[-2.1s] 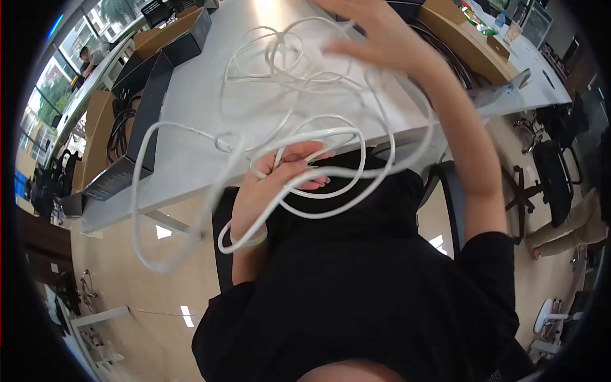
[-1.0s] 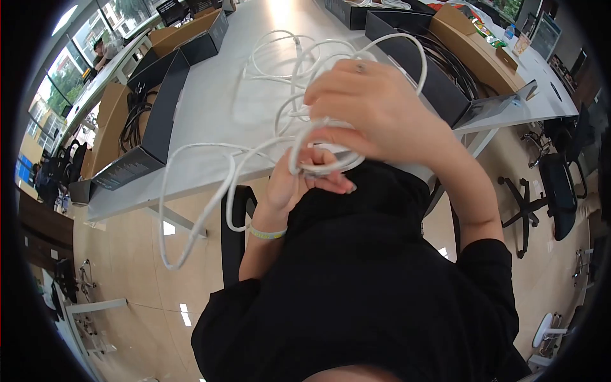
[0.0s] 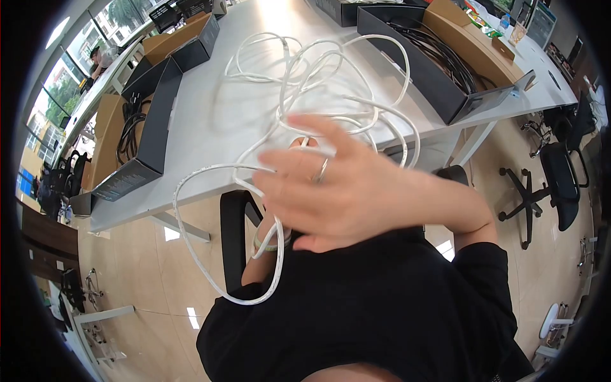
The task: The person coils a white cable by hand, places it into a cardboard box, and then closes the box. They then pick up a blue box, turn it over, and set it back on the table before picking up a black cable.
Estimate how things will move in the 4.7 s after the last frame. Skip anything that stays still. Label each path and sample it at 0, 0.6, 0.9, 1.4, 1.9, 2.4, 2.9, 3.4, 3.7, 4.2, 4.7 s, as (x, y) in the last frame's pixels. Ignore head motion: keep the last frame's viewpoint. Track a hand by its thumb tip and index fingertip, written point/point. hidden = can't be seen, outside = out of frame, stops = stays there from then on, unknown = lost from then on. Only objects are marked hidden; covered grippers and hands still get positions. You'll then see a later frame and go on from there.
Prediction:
white cable: (310, 100) (295, 109) (328, 117) (274, 102) (301, 87) (366, 82) (332, 82) (297, 103) (296, 117) (300, 144) (316, 130)
left hand: (312, 146)/(314, 159) (320, 159)/(319, 165) (307, 153)/(311, 156) (208, 152)/(225, 142) (252, 157)/(286, 135) (346, 172)/(376, 129) (277, 143)/(303, 153) (229, 177)/(262, 187) (251, 185)/(272, 199) (259, 219)/(274, 218) (310, 197)/(307, 198)
right hand: (307, 216)/(286, 204) (294, 199)/(260, 194) outside (301, 27)/(304, 12) (340, 132)/(367, 71) (439, 125)/(429, 102) (357, 137)/(374, 103) (348, 122)/(351, 91) (373, 112)/(379, 97) (336, 152)/(322, 118) (341, 205)/(327, 99)

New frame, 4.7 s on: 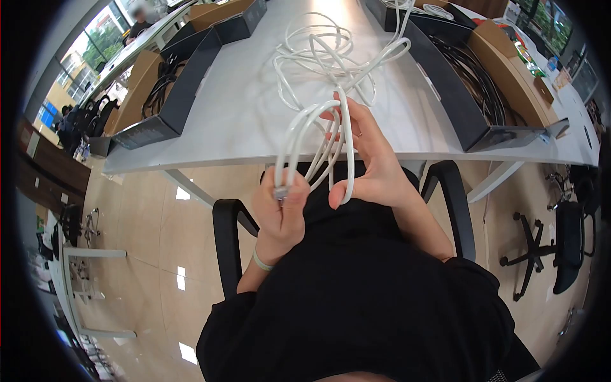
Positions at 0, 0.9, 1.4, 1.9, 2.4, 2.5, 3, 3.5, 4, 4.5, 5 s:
white cable: (320, 124) (363, 129) (335, 158) (351, 153) (303, 123) (303, 122) (317, 128) (321, 134) (315, 142) (319, 134) (322, 138)
left hand: (297, 187)/(297, 188) (341, 187)/(337, 158) (313, 202)/(318, 169) (318, 213)/(325, 156) (198, 167)/(192, 112) (173, 157)/(163, 103) (199, 35)/(201, 23) (312, 155)/(300, 117) (326, 179)/(305, 143) (309, 160)/(294, 117) (297, 155)/(276, 105)
right hand: (326, 203)/(338, 96) (342, 183)/(374, 97) (347, 202)/(333, 182) (353, 204)/(363, 192) (368, 191)/(373, 182) (372, 174)/(377, 166) (389, 160)/(388, 160) (360, 173)/(348, 174) (364, 149)/(350, 165) (365, 137)/(362, 161) (372, 150)/(366, 168)

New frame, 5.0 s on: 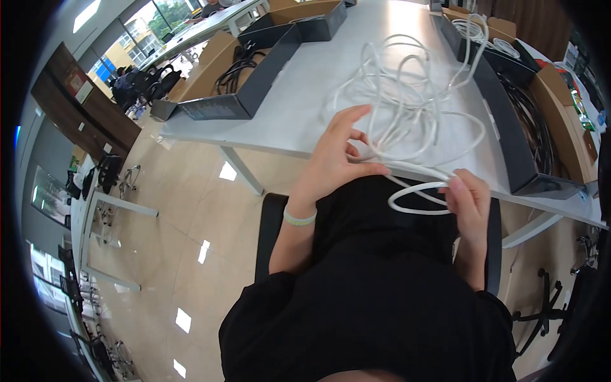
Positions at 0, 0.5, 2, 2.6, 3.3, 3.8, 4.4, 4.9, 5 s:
white cable: (411, 158) (421, 144) (410, 116) (447, 118) (446, 108) (432, 103) (427, 122) (414, 125) (417, 127)
left hand: (382, 169)/(370, 115) (389, 163)/(388, 148) (298, 110)/(307, 103) (436, 164)/(436, 130) (433, 160)/(436, 142) (395, 125)/(410, 121) (346, 102)/(369, 106) stops
right hand: (453, 179)/(443, 195) (495, 173)/(480, 187) (520, 150)/(507, 156) (516, 168)/(498, 166) (515, 174)/(498, 170) (514, 175)/(497, 170) (506, 184)/(491, 179) (491, 184)/(477, 183) (489, 180)/(475, 182)

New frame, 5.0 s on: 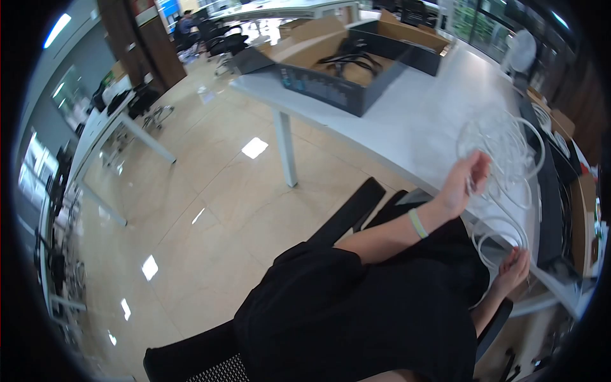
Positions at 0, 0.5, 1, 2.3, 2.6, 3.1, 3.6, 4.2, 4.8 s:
white cable: (501, 191) (524, 188) (522, 187) (531, 243) (537, 230) (517, 211) (538, 243) (524, 227) (533, 207)
left hand: (473, 150)/(486, 163) (478, 146)/(491, 147) (422, 101)/(436, 93) (509, 229)/(525, 204) (515, 213)/(513, 203) (525, 289)/(524, 280) (519, 280)/(531, 241) (513, 228)/(506, 212) (531, 166)/(523, 177)
right hand: (527, 248)/(516, 247) (554, 267)/(544, 262) (564, 313)/(561, 304) (560, 300)/(553, 291) (561, 299)/(553, 290) (541, 256)/(541, 251) (543, 278)/(540, 260) (540, 264)/(535, 223) (534, 253)/(545, 237)

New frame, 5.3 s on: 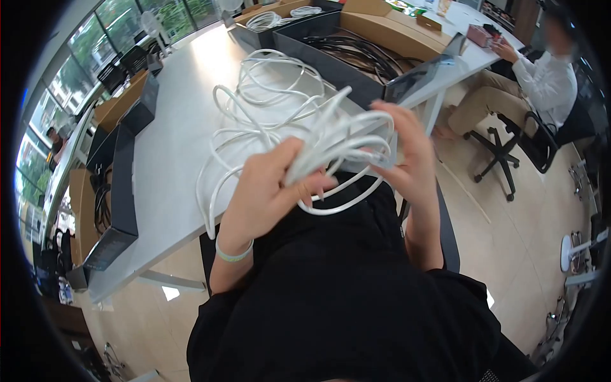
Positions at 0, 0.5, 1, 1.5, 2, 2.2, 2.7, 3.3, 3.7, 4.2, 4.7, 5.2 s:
white cable: (325, 143) (350, 151) (335, 157) (335, 164) (388, 157) (375, 129) (367, 124) (343, 154) (280, 98) (300, 76) (275, 66) (261, 68)
left hand: (325, 171)/(316, 159) (358, 188)/(351, 178) (335, 168)/(328, 165) (340, 181)/(338, 163) (290, 192)/(294, 163) (290, 209)/(314, 191) (238, 130)/(277, 149) (338, 160)/(331, 130) (228, 78)/(231, 59) (292, 27)/(282, 1) (203, 45)/(221, 50) (260, 159)/(249, 89)
right hand: (375, 149)/(393, 102) (371, 154)/(391, 122) (354, 167)/(377, 138) (352, 154)/(371, 156) (431, 126)/(423, 145) (452, 118)/(436, 146) (440, 126)/(429, 154) (349, 136)/(397, 78) (473, 156)/(482, 116) (332, 44)/(320, 28) (307, 55)/(293, 46) (350, 12)/(323, 44)

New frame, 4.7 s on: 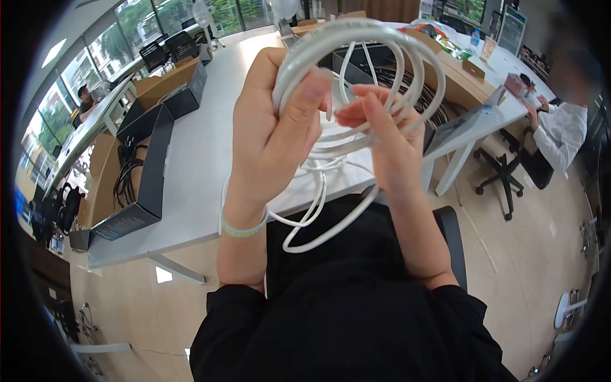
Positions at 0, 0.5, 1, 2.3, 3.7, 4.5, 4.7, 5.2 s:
white cable: (353, 105) (346, 106) (334, 101) (321, 122) (329, 183) (329, 179) (297, 171) (283, 204)
left hand: (313, 77)/(317, 81) (341, 181)/(332, 120) (308, 99)/(282, 64) (307, 166)/(317, 150) (340, 233)/(344, 161) (312, 155)/(319, 139) (296, 135)/(284, 123) (269, 141)/(263, 141)
right hand: (376, 99)/(363, 85) (420, 74)/(391, 94) (390, 91)/(379, 83) (448, 136)/(449, 133) (306, 240)/(353, 215) (341, 221)/(364, 138) (332, 183)/(329, 147) (340, 225)/(291, 124)

